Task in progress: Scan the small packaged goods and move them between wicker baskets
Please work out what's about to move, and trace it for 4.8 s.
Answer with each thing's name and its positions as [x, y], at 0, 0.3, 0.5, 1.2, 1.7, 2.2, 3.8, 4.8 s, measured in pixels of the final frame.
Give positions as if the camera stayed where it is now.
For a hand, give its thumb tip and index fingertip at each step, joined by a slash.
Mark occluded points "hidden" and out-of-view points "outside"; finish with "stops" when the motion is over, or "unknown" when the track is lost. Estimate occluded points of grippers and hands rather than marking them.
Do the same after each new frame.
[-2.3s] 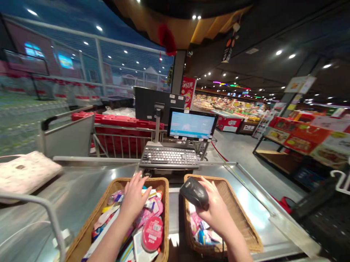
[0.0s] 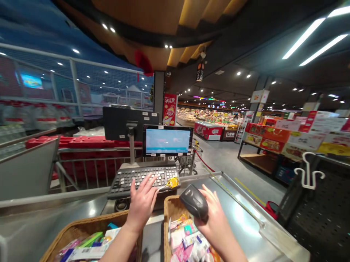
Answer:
black barcode scanner: [194, 202] [177, 205] [171, 207] [164, 211] [160, 214] [150, 222] [229, 216] [234, 209]
yellow lollipop: [173, 183] [158, 183] [152, 184] [145, 188] [139, 193] [117, 204] hidden hidden
left hand: [158, 190]/[160, 192] [142, 193]/[144, 195] [135, 194]/[137, 195] [126, 198]/[129, 200] [120, 205]/[122, 206] [92, 223]/[97, 223] [196, 234]/[195, 225] [196, 221]/[200, 223]
right hand: [201, 218]/[192, 198] [185, 222]/[174, 200] [179, 226]/[167, 204] [173, 230]/[159, 207] [169, 234]/[155, 210] [159, 241]/[146, 217] [233, 232]/[229, 210] [237, 221]/[233, 202]

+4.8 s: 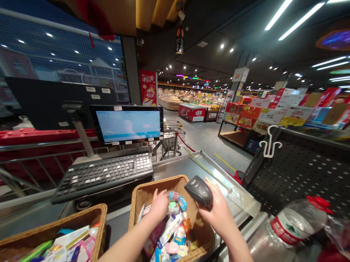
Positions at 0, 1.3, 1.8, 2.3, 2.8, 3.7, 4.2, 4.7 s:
black barcode scanner: [200, 192] [134, 207] [113, 218] [102, 226] [76, 244] outside [154, 209] [188, 196]
white and blue stick packet: [171, 228] [109, 182] [98, 186] [85, 196] [52, 228] outside [52, 260] [52, 260]
left hand: [168, 205]/[173, 205] [69, 199]/[78, 205] [47, 209]/[57, 214] [21, 226]/[34, 232] outside outside [109, 226]/[114, 215] [165, 212]/[167, 206]
right hand: [201, 204]/[199, 185] [144, 225]/[129, 203] [127, 236]/[108, 212] [115, 244]/[97, 220] [92, 261]/[70, 240] outside [157, 228]/[151, 204] [191, 210]/[186, 192]

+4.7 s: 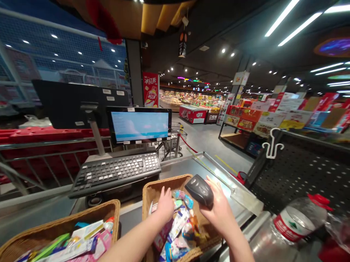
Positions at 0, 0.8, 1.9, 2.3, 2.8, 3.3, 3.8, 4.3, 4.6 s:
black barcode scanner: [200, 191] [201, 187] [160, 189] [130, 203] [116, 213] [111, 217] [105, 223] [88, 237] [83, 244]
green and pink candy pack: hidden [178, 206] [128, 183] [103, 183] [90, 185] [88, 188] [84, 206] [66, 239] [53, 249]
left hand: [174, 209]/[175, 204] [175, 207]/[175, 197] [107, 195]/[112, 186] [76, 200]/[82, 191] [57, 204]/[67, 193] [53, 208]/[63, 196] [48, 230]/[56, 223] outside outside/[26, 259]
right hand: [203, 204]/[197, 188] [205, 198]/[199, 183] [165, 204]/[156, 187] [140, 218]/[127, 199] [129, 231]/[111, 209] [125, 235]/[106, 213] [120, 241]/[101, 220] [99, 258]/[83, 237] [95, 261]/[81, 240]

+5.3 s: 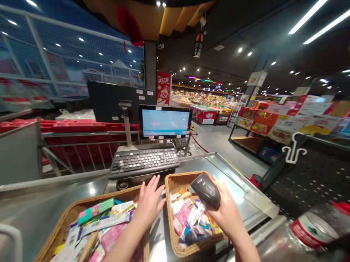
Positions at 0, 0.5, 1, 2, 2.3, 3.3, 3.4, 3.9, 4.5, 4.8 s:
black barcode scanner: [206, 190] [227, 185] [230, 182] [212, 172] [202, 170] [172, 183] [172, 183] [167, 185] [150, 197] [142, 204]
white and blue stick packet: [192, 218] [202, 207] [202, 202] [184, 165] [171, 159] [143, 159] [142, 159] [134, 166] [107, 197] [99, 211]
left hand: [161, 197]/[164, 187] [198, 214]/[200, 206] [198, 204]/[198, 203] [172, 170]/[172, 167] [160, 165]/[159, 161] [132, 166]/[131, 162] [131, 167]/[131, 162] [121, 174]/[122, 170] [90, 209]/[93, 205] [80, 226]/[86, 219]
right hand: [209, 203]/[205, 185] [230, 197]/[227, 181] [232, 192]/[230, 177] [216, 183]/[211, 169] [206, 181]/[199, 167] [181, 197]/[168, 180] [180, 197]/[167, 180] [176, 199]/[163, 182] [161, 210]/[145, 196] [152, 217]/[137, 203]

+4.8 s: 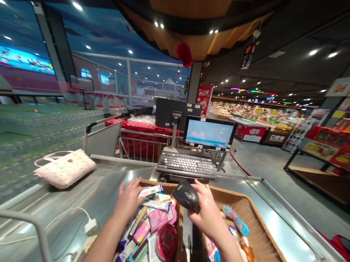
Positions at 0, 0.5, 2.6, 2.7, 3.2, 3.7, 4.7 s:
black barcode scanner: [186, 196] [182, 202] [287, 221] [288, 222] [273, 204] [246, 193] [222, 192]
white and blue stick packet: [150, 191] [146, 198] [139, 197] stops
white and blue stick packet: hidden hidden [245, 232] [245, 221] [231, 182] [213, 172] [193, 170]
left hand: [141, 195]/[144, 192] [140, 198]/[143, 191] [239, 237]/[239, 237] [236, 227]/[238, 228] [226, 184]/[222, 189] [209, 172]/[206, 177] [190, 171]/[188, 176]
right hand: [194, 211]/[183, 194] [188, 218]/[179, 200] [293, 237]/[287, 214] [293, 236]/[288, 214] [277, 219]/[270, 198] [251, 208]/[242, 188] [231, 208]/[218, 186]

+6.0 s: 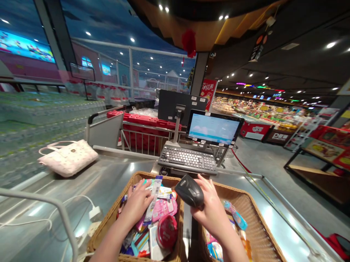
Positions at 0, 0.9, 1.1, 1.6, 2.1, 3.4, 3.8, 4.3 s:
black barcode scanner: [190, 191] [226, 200] [255, 208] [278, 213] [272, 206] [231, 188] [215, 186] [210, 188]
white and blue stick packet: [153, 196] [135, 207] [135, 207] hidden hidden hidden hidden hidden
pink flat candy packet: [214, 227] [214, 227] [214, 227] [215, 228] hidden [200, 171] [188, 170] [182, 170]
left hand: [152, 196]/[151, 202] [185, 197]/[186, 188] [212, 204]/[217, 198] [209, 232]/[218, 221] unknown
right hand: [197, 207]/[185, 189] [232, 216]/[222, 196] [259, 224]/[252, 201] [282, 228]/[274, 207] [276, 220]/[269, 200] [239, 204]/[227, 183] [225, 203]/[212, 183] [219, 206]/[206, 184]

